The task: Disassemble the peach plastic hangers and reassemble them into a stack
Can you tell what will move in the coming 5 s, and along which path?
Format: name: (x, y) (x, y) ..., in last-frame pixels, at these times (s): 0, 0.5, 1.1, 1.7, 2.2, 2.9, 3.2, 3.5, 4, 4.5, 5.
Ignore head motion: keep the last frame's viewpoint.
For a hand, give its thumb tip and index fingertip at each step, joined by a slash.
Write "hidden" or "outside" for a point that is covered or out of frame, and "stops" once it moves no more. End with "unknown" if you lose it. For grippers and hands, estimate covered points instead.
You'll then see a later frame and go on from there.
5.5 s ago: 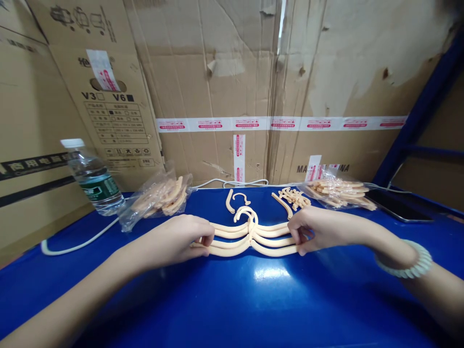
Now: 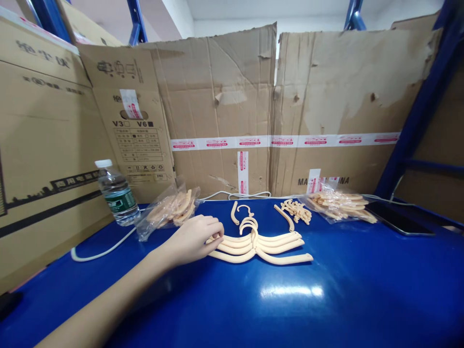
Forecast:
peach plastic hanger arm: (233, 213) (234, 210) (233, 209) (226, 203) (244, 230) (221, 243) (222, 249) (225, 256) stops
peach plastic hanger hook: (245, 207) (245, 207) (244, 207) (250, 199) (265, 213) (267, 231) (262, 235) (259, 238) stops
left hand: (220, 237)/(219, 241) (228, 225)/(235, 224) (229, 223)/(235, 224) (223, 208)/(228, 211) (236, 235)/(239, 244) (252, 263)/(244, 255) (252, 267)/(247, 261) (253, 271)/(251, 271) (255, 274)/(248, 266) (257, 277)/(247, 269) (259, 274)/(244, 270)

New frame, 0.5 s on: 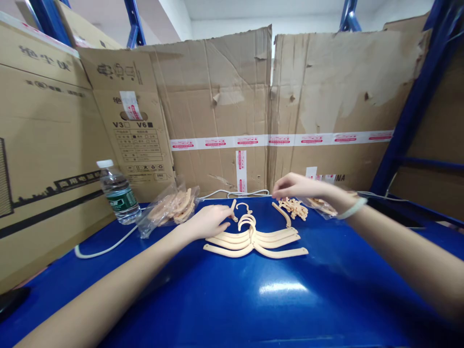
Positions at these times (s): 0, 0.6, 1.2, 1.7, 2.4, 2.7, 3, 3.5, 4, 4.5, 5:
peach plastic hanger arm: (233, 208) (231, 207) (224, 201) (241, 225) (220, 237) (221, 243) (224, 250) stops
peach plastic hanger hook: (244, 205) (242, 205) (248, 197) (261, 208) (262, 225) (257, 228) (255, 231) (255, 232) (255, 232) (257, 233) (258, 235)
left hand: (227, 222)/(234, 221) (228, 220)/(234, 221) (221, 206)/(227, 209) (234, 230)/(238, 239) (249, 256)/(241, 249) (250, 260)/(245, 255) (251, 264)/(248, 264) (252, 267)/(245, 260) (254, 270)/(244, 262) stops
right hand: (266, 204)/(266, 203) (243, 208)/(248, 210) (249, 201)/(253, 205) (263, 221)/(270, 230) (255, 246)/(256, 249) (253, 251)/(254, 253) (253, 256)/(254, 258) (251, 257)/(256, 257) (249, 260)/(256, 260) (251, 261)/(259, 258) (250, 263)/(260, 258)

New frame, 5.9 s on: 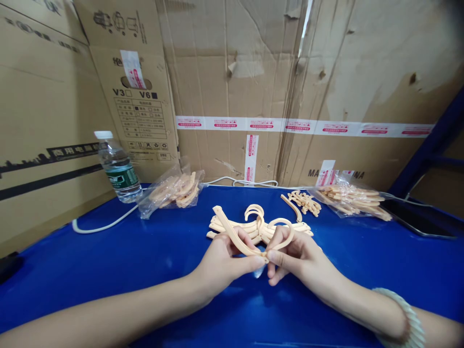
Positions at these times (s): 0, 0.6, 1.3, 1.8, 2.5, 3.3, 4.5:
peach plastic hanger arm: (234, 237) (234, 231) (233, 234) (235, 236) (240, 235) (240, 232) (228, 223)
peach plastic hanger hook: (286, 230) (289, 228) (283, 228) (279, 227) (279, 227) (266, 226) (246, 212)
left hand: (266, 262)/(250, 250) (264, 254)/(249, 242) (262, 253)/(253, 247) (264, 258)/(254, 249) (265, 262)/(254, 248) (268, 260)/(258, 242) (258, 241)/(243, 236)
right hand: (265, 253)/(276, 255) (264, 245)/(269, 249) (265, 251)/(268, 252) (264, 250)/(265, 252) (263, 252)/(269, 253) (260, 252)/(265, 253) (296, 211)/(279, 210)

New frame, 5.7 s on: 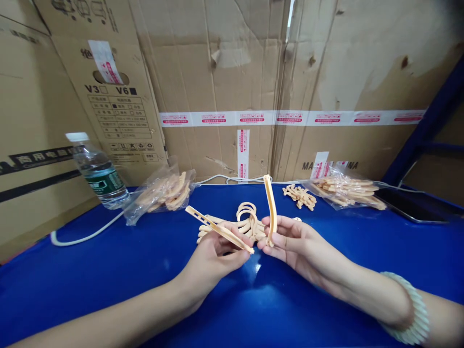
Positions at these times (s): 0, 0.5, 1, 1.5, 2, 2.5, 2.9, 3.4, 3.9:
peach plastic hanger arm: (220, 230) (222, 231) (224, 234) (226, 236) (225, 230) (213, 209) (221, 232) (227, 224) (223, 203)
peach plastic hanger hook: (233, 230) (236, 232) (238, 234) (239, 236) (242, 221) (257, 186) (250, 210) (248, 210) (242, 195)
peach plastic hanger arm: (273, 211) (278, 221) (275, 223) (272, 229) (280, 224) (286, 217) (283, 242) (276, 225) (262, 208)
peach plastic hanger: (254, 243) (254, 243) (254, 243) (254, 243) (254, 243) (254, 243) (254, 243) (252, 245) (245, 219)
stack of peach plastic hangers: (252, 224) (252, 224) (252, 224) (252, 224) (252, 224) (252, 224) (252, 224) (253, 233) (245, 211)
left hand: (256, 251)/(243, 243) (261, 258)/(246, 248) (262, 267)/(248, 255) (258, 266)/(248, 254) (259, 255)/(246, 245) (216, 207)/(212, 203) (214, 242)/(209, 238) (214, 246)/(216, 251) (215, 221)/(214, 224)
right hand: (268, 239)/(263, 223) (263, 249)/(259, 243) (262, 253)/(257, 248) (261, 258)/(261, 253) (260, 248)/(262, 240) (290, 227)/(287, 216) (291, 244)/(293, 240) (289, 249)/(293, 248) (278, 222)/(272, 215)

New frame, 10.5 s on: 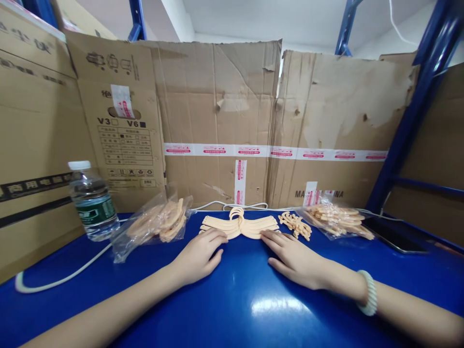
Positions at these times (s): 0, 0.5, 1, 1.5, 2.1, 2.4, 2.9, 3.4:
small peach plastic clip: hidden hidden hidden hidden (298, 218) (304, 207) (287, 228) (281, 222)
left hand: (220, 250)/(229, 244) (220, 247)/(228, 240) (220, 247)/(226, 240) (221, 247)/(227, 244) (223, 245)/(231, 245) (223, 245)/(233, 239) (222, 244)/(234, 232) (222, 245)/(235, 234)
right hand: (268, 260)/(259, 236) (290, 228)/(282, 209) (306, 232)/(289, 228) (308, 228)/(292, 227) (303, 221)/(296, 223) (305, 209)/(305, 207) (293, 227)/(295, 223) (287, 242)/(283, 229)

